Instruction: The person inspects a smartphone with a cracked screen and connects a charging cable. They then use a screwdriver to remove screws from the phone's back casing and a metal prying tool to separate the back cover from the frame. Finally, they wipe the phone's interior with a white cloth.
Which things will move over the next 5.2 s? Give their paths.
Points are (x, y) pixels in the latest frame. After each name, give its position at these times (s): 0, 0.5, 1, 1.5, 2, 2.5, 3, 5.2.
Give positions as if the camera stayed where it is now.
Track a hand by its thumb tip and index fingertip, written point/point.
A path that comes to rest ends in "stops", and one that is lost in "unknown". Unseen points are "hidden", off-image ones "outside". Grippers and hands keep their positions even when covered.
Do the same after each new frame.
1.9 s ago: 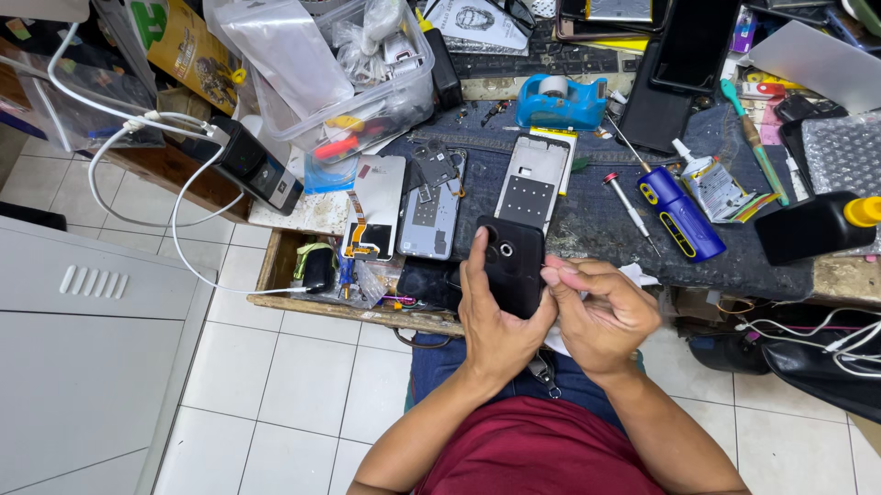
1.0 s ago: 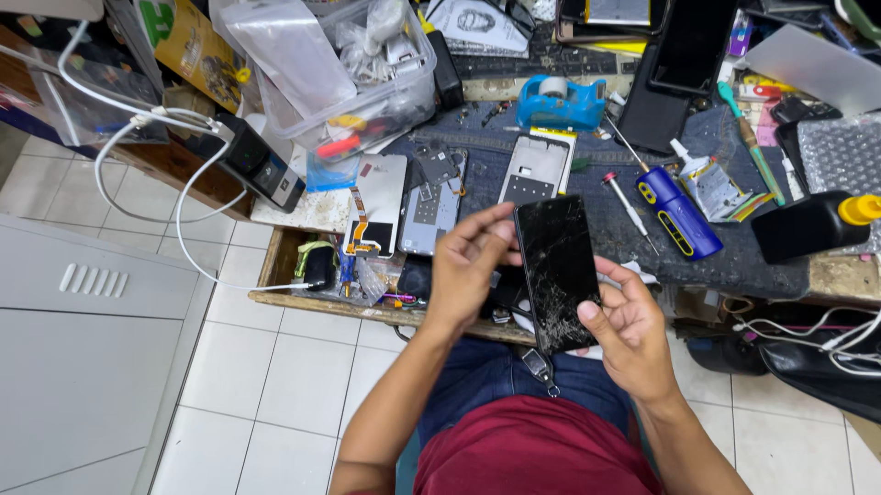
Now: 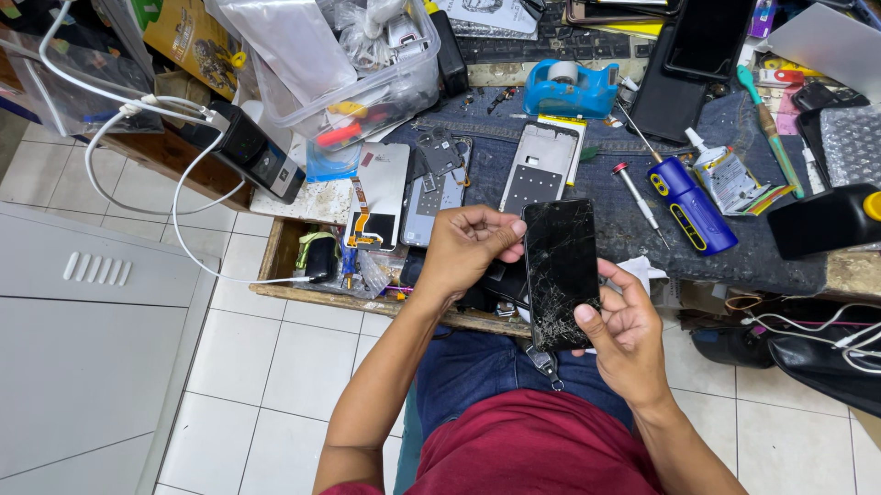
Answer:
black smartphone with cracked screen: (562, 275) (571, 277) (574, 278) (573, 278) (572, 272) (608, 278) (583, 248) (211, 325)
left hand: (519, 228)/(519, 225) (514, 229)/(527, 221) (510, 228)/(525, 220) (514, 228)/(529, 222) (530, 224)/(533, 213) (598, 221)/(664, 221) (559, 185)/(634, 184) (204, 311)/(194, 279)
right hand: (580, 308)/(592, 261) (591, 310)/(599, 264) (597, 310)/(603, 264) (592, 311)/(602, 264) (588, 309)/(606, 259) (651, 320)/(661, 265) outside (674, 332)/(658, 311)

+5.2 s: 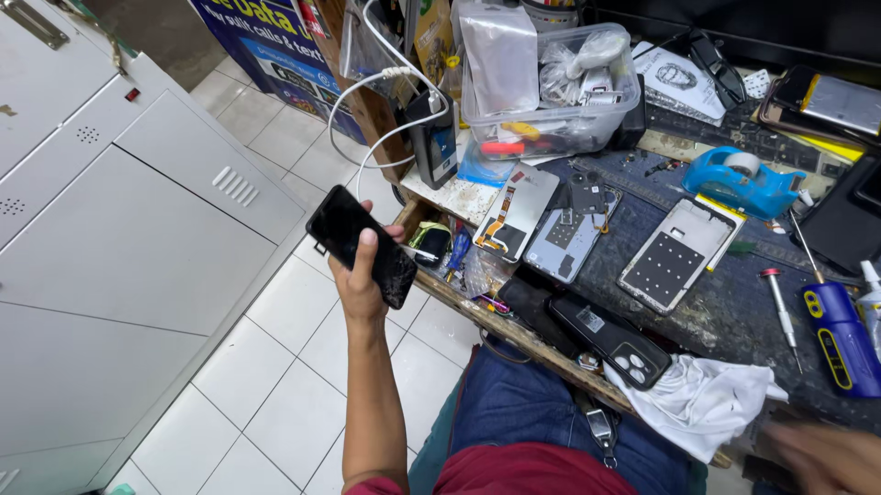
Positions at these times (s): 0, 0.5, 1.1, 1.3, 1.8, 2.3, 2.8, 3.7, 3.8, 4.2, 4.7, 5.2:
black smartphone with cracked screen: (362, 246) (358, 263) (344, 295) (355, 294) (344, 292) (360, 277) (470, 314) (531, 246) (531, 248) (548, 259) (564, 295) (577, 301)
white charging cable: (369, 154) (369, 154) (357, 181) (382, 189) (420, 200) (420, 191) (465, 132) (486, 122) (484, 122) (489, 126) (475, 183) (465, 188)
left hand: (370, 231)/(363, 203) (335, 252)/(374, 215) (306, 293)/(355, 248) (322, 292)/(369, 246) (320, 289)/(353, 240) (319, 283)/(363, 225) (446, 297)/(500, 272) (494, 208)/(553, 198) (499, 217)/(557, 199) (516, 230)/(588, 228) (522, 244)/(594, 241) (536, 263)/(536, 226)
right hand: (781, 473)/(770, 444) (523, 198)/(521, 191) (422, 132)/(448, 125) (427, 130)/(448, 125) (442, 112)/(445, 105) (431, 239)/(419, 210) (569, 263)/(555, 255) (560, 348)/(550, 336) (557, 347)/(547, 343) (557, 359)/(551, 347) (563, 376)/(557, 329) (572, 377)/(568, 340)

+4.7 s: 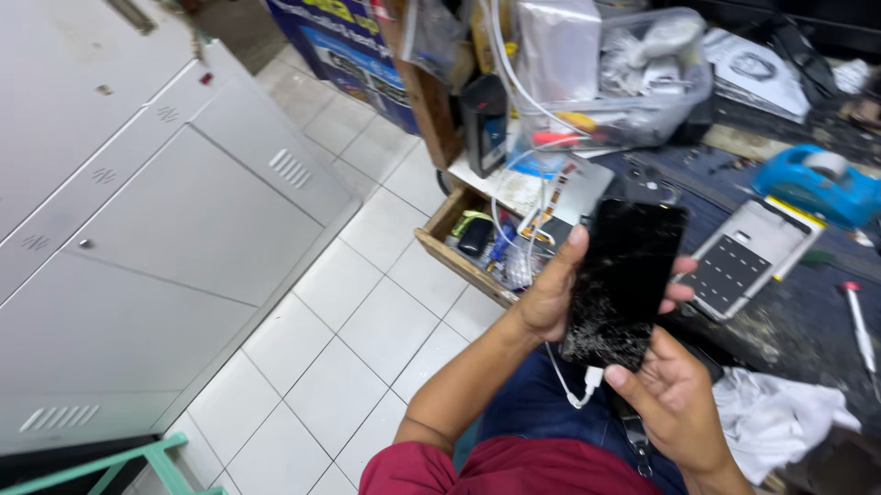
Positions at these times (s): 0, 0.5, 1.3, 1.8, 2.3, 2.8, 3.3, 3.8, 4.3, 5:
black smartphone with cracked screen: (624, 283) (634, 290) (655, 282) (689, 52) (674, 55) (829, 67) stops
white charging cable: (530, 158) (518, 164) (530, 157) (531, 152) (533, 150) (586, 143) stops
silver phone frame with black dotted panel: (745, 258) (745, 258) (745, 258) (745, 258) (745, 258) (745, 258) outside outside outside (860, 395)
left hand: (580, 226)/(660, 227) (592, 248)/(596, 207) (599, 238)/(600, 201) (569, 247)/(535, 194) (557, 256)/(535, 210) (720, 314)/(716, 274) (834, 333)/(841, 223) (818, 369)/(849, 339) (794, 373)/(830, 370) (717, 406)/(763, 409)
right hand: (611, 369)/(607, 319) (620, 371)/(618, 332) (619, 369)/(616, 323) (677, 97)/(672, 88) (669, 85)/(707, 62) outside (857, 394)/(863, 376) (875, 390)/(880, 380) (875, 392)/(880, 382) (808, 390)/(822, 362)

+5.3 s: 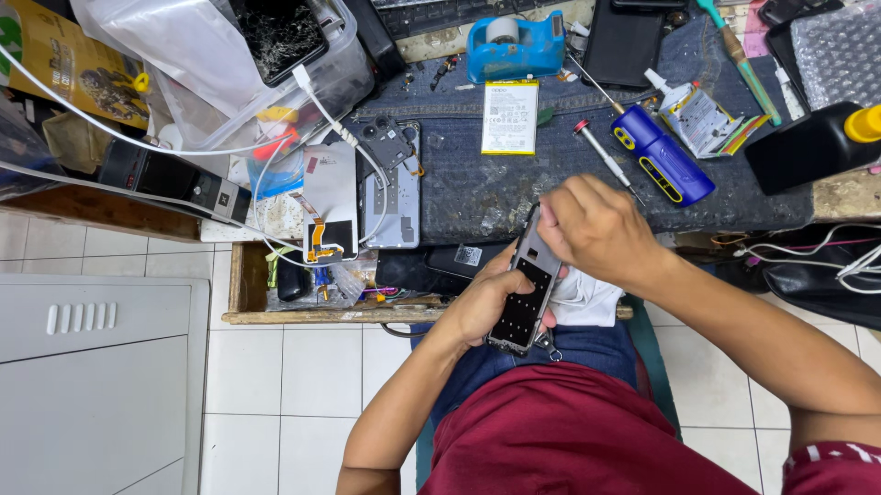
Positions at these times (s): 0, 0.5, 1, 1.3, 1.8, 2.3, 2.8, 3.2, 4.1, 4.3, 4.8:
silver phone frame with black dotted panel: (529, 281) (520, 274) (516, 275) (491, 278) (505, 272) (518, 278) (525, 277) (526, 272) (513, 296) (533, 297) (536, 294)
green toothbrush: (739, 58) (739, 58) (739, 58) (739, 58) (713, 4) (547, 224) (561, 206) (562, 213) (554, 168) stops
black bottle with yellow nozzle: (809, 148) (809, 148) (809, 148) (809, 148) (809, 148) (809, 148) (809, 148) (809, 148) (824, 137) (812, 146) (602, 209)
left hand: (527, 287)/(554, 238) (502, 273)/(552, 237) (492, 272)/(554, 245) (465, 276)/(534, 249) (474, 276)/(539, 248) (485, 267)/(550, 241) (492, 267)/(551, 243) (496, 271)/(545, 239) (496, 294)/(547, 262) (515, 296)/(560, 254) (524, 290)/(562, 249)
right hand: (544, 212)/(551, 204) (586, 183)/(599, 197) (646, 161)/(661, 142) (714, 154)/(718, 143) (725, 61)/(744, 37) (573, 235)/(565, 223) (582, 222)/(575, 212) (581, 227)/(575, 214) (790, 170)/outside (759, 179)/(833, 138) (630, 226)/(583, 190)

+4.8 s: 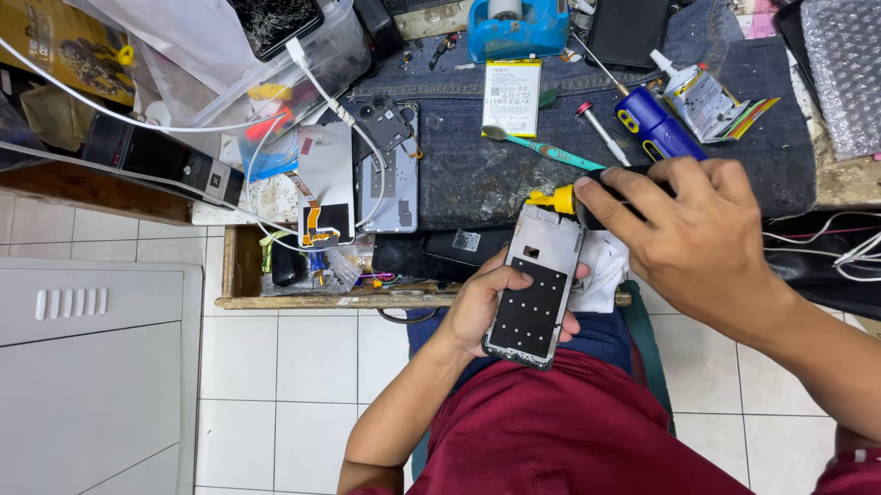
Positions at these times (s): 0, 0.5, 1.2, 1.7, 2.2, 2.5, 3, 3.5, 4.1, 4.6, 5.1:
silver phone frame with black dotted panel: (534, 285) (532, 278) (518, 275) (510, 276) (514, 274) (511, 278) (509, 280) (509, 283) (505, 285) (508, 278) (480, 184)
black bottle with yellow nozzle: (603, 198) (624, 211) (854, 128) (805, 138) stops
white cloth: (602, 272) (602, 272) (602, 272) (602, 272) (571, 257) (562, 261) (573, 257) (572, 265) (571, 268) (575, 259) (556, 259)
left hand: (522, 281)/(561, 239) (520, 271)/(562, 241) (504, 271)/(558, 251) (495, 267)/(551, 259) (503, 253)/(546, 265) (503, 257)/(541, 264) (501, 255)/(540, 271) (501, 258)/(535, 268) (498, 258)/(535, 260) (494, 243)/(537, 251) (501, 173)/(483, 141)
right hand: (632, 216)/(584, 178) (649, 231)/(610, 192) (824, 143)/outside (639, 252)/(623, 237) (548, 215)/(547, 188) (514, 205)/(519, 195) (510, 210)/(499, 200) (513, 220)/(488, 214) (514, 222)/(497, 213) (544, 205)/(535, 186) (547, 197)/(554, 182)

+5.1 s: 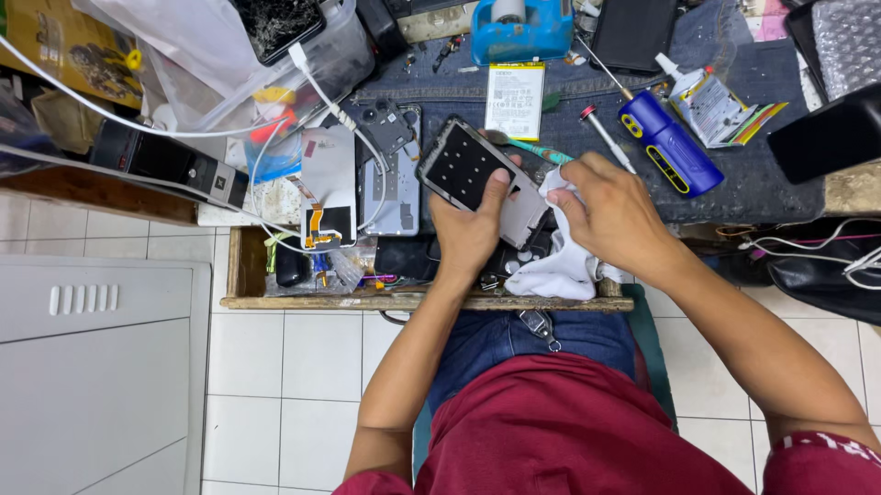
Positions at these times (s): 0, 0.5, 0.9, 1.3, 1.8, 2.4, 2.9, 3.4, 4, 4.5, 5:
white cloth: (562, 258) (557, 251) (557, 242) (556, 244) (557, 257) (578, 270) stops
blue and yellow electric tool with metal rod: (669, 143) (669, 143) (669, 143) (669, 143) (669, 143) (654, 120) (637, 276) (618, 293) stops
right hand: (552, 195)/(560, 180) (557, 187)/(565, 175) (550, 178)/(561, 166) (539, 182)/(554, 171) (564, 209)/(580, 201) (646, 140)/(673, 110) (617, 278)/(635, 231) (597, 295)/(612, 253) stops

